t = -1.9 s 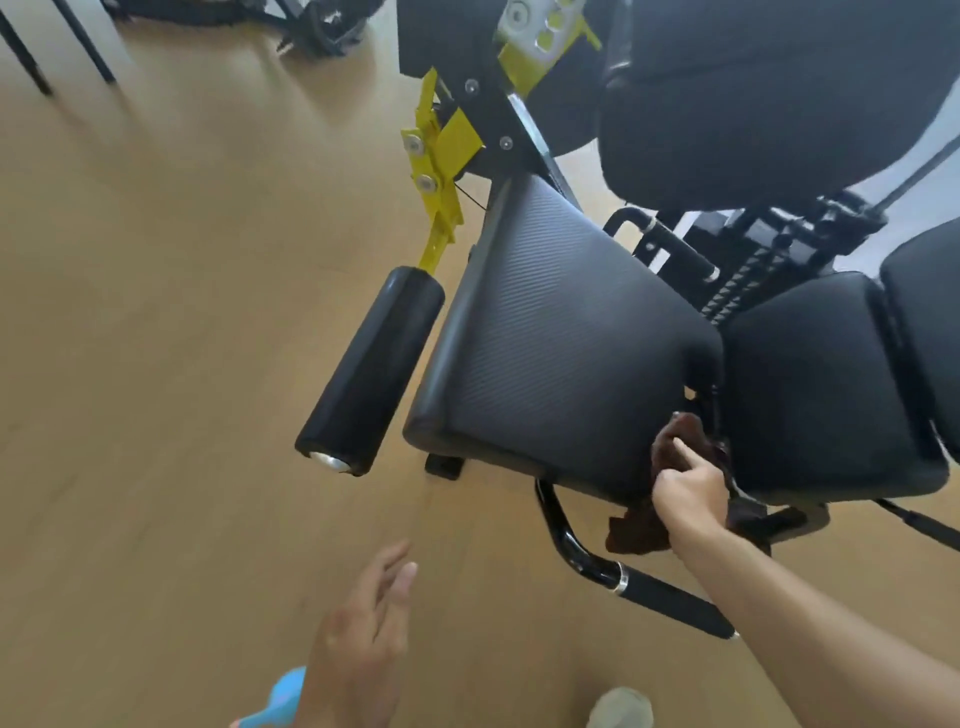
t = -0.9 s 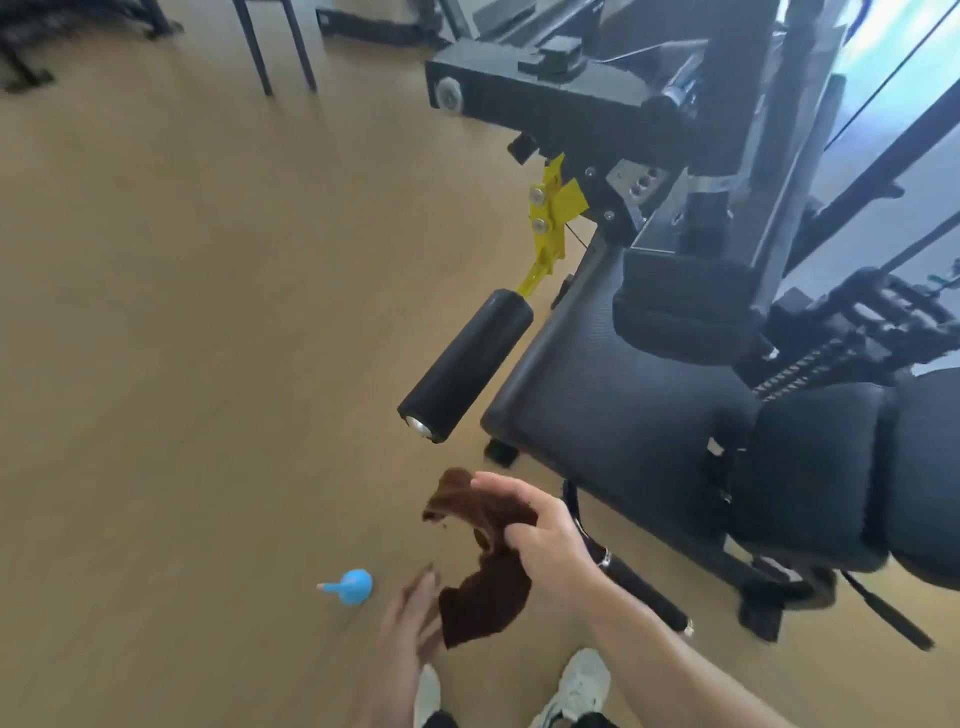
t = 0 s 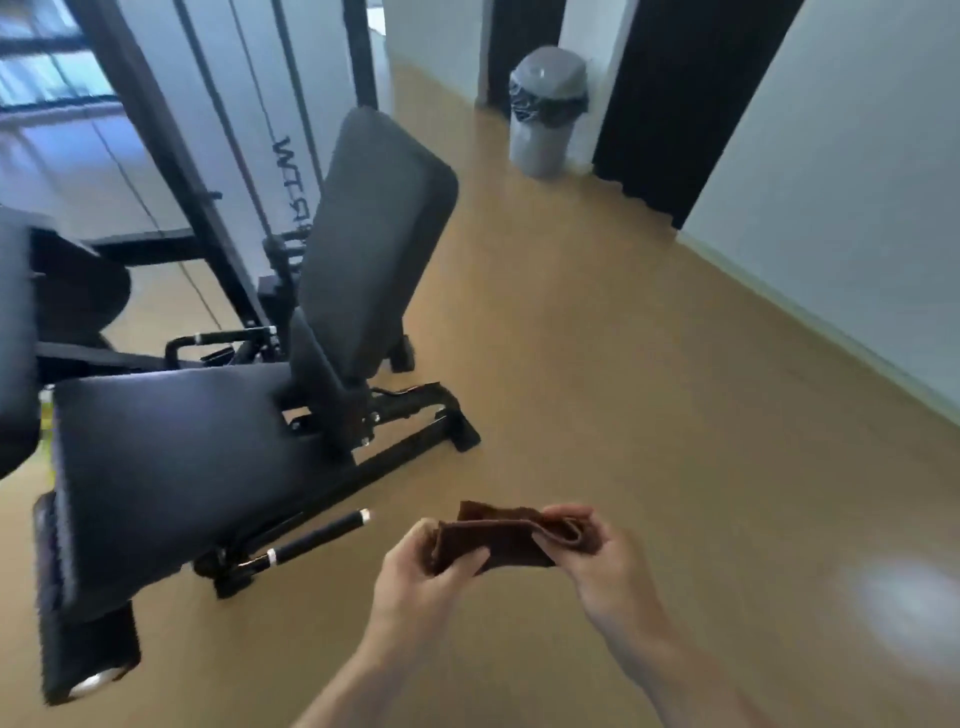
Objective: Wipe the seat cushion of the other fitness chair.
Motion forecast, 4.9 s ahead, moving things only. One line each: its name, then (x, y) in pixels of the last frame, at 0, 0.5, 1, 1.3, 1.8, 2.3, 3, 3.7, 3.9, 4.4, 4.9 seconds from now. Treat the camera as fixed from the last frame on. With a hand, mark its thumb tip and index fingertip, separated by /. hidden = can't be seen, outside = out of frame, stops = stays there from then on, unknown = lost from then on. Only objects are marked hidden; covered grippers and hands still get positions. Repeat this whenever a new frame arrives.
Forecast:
brown towel: (507, 539) outside outside outside outside outside hidden hidden hidden hidden hidden
left hand: (484, 556)/(471, 555) (945, 573)/(923, 572) outside outside outside outside unknown
right hand: (534, 545)/(536, 526) outside outside outside outside outside unknown

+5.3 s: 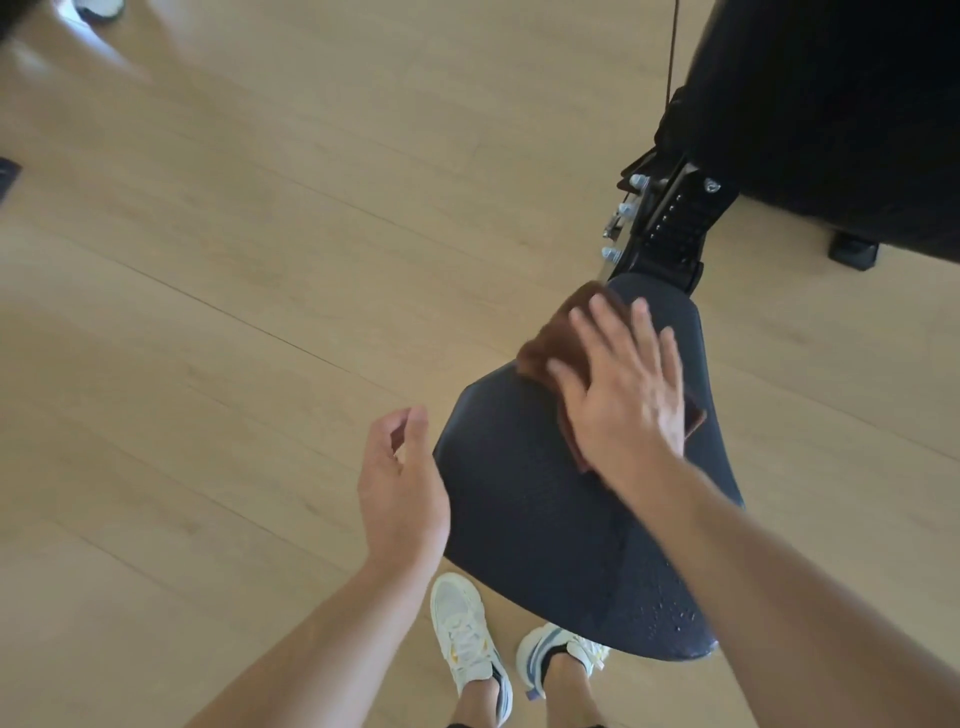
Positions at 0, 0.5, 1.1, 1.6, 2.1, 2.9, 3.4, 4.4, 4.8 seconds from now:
brown towel: (600, 372) (521, 358) (644, 472) (646, 315) (690, 521) (696, 359) (709, 615) (690, 345) (623, 301)
left hand: (414, 412)/(426, 411) (421, 411)/(408, 397) (439, 405)/(433, 416) (434, 409)/(428, 417) (434, 407)/(431, 414) (433, 407)/(434, 423) (434, 408)/(433, 423) (432, 410)/(435, 415) (435, 414)/(441, 417)
right hand: (552, 359)/(575, 311) (450, 366)/(491, 370) (575, 440)/(607, 391) (622, 254)/(641, 250) (632, 536)/(622, 470) (691, 305)/(695, 310) (658, 600)/(690, 559) (696, 310)/(716, 309) (568, 304)/(573, 292)

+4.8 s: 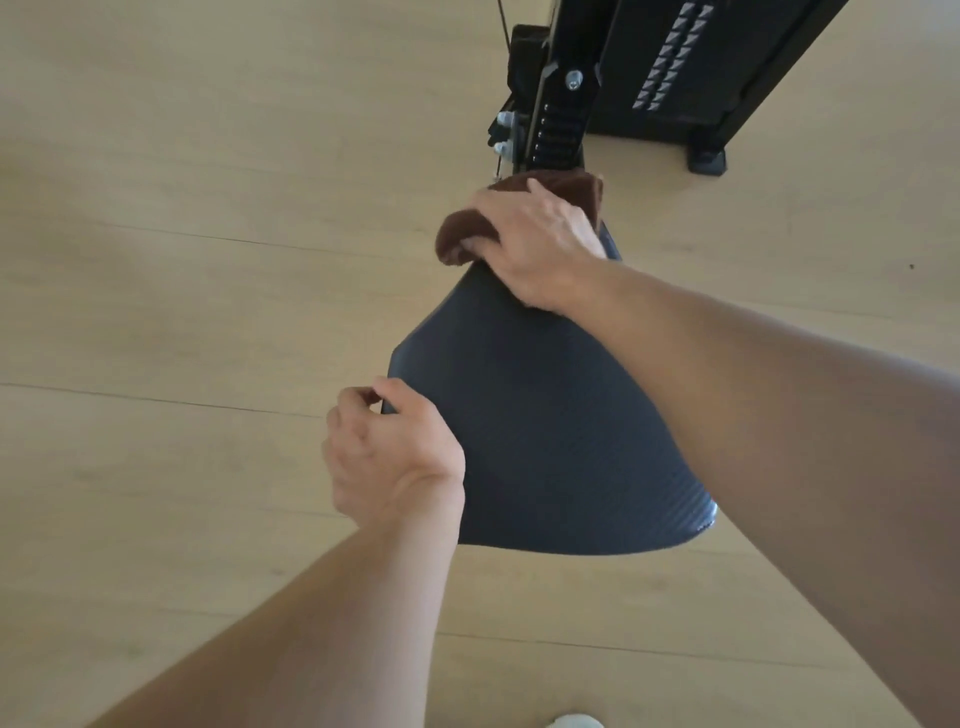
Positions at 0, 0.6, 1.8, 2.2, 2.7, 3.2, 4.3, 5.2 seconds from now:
brown towel: (522, 213) (413, 379) (682, 399) (661, 383) (564, 199) (363, 358) (683, 522) (610, 287)
left hand: (365, 389)/(375, 397) (269, 539)/(255, 538) (395, 397)/(384, 390) (398, 397)/(387, 386) (401, 400)/(392, 387) (345, 428)/(313, 402) (440, 370)/(386, 348) (433, 380)/(382, 351)
right hand: (468, 231)/(471, 222) (353, 455)/(351, 438) (683, 341)/(682, 357) (647, 336)/(672, 315) (550, 178)/(565, 168) (333, 367)/(383, 375) (665, 515)/(741, 441) (585, 256)/(635, 232)

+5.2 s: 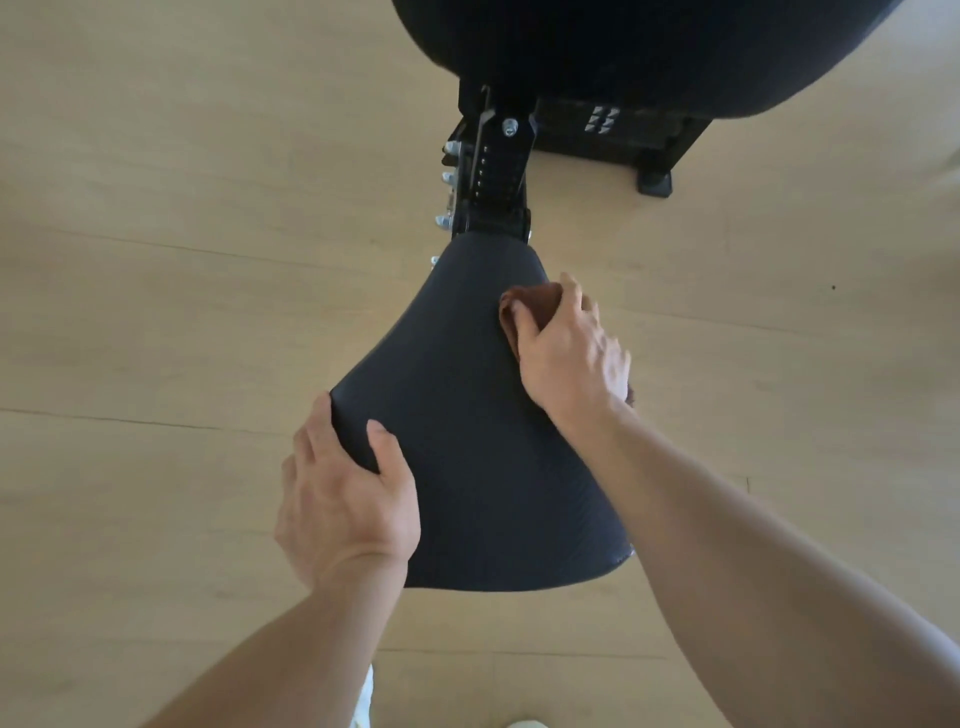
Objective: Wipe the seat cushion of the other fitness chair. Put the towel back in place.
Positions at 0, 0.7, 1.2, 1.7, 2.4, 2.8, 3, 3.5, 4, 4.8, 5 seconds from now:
brown towel: (546, 327) (602, 394) (599, 585) (425, 418) hidden hidden hidden hidden hidden hidden hidden
left hand: (368, 424)/(319, 393) (365, 425)/(316, 394) (353, 468)/(324, 417) (166, 655)/(176, 625) outside unknown
right hand: (520, 299)/(570, 274) (578, 374)/(580, 341) (566, 630)/(563, 549) (335, 459)/(333, 404) unknown

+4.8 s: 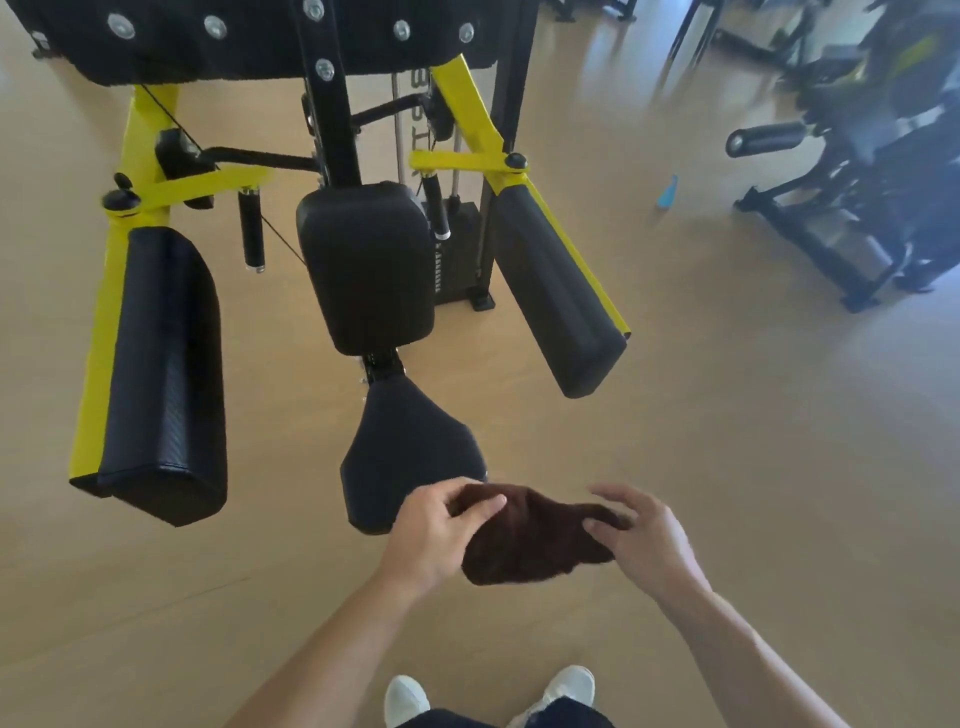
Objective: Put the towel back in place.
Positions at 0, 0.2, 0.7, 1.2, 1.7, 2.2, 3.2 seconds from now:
brown towel: (528, 536) (609, 535) (866, 437) (946, 325) outside outside outside
left hand: (502, 498)/(499, 503) (679, 488)/(659, 485) (833, 466)/(827, 464) (942, 303)/(930, 294) outside outside outside
right hand: (583, 522)/(581, 489) (611, 523)/(623, 455) (876, 418)/(890, 412) outside outside outside outside

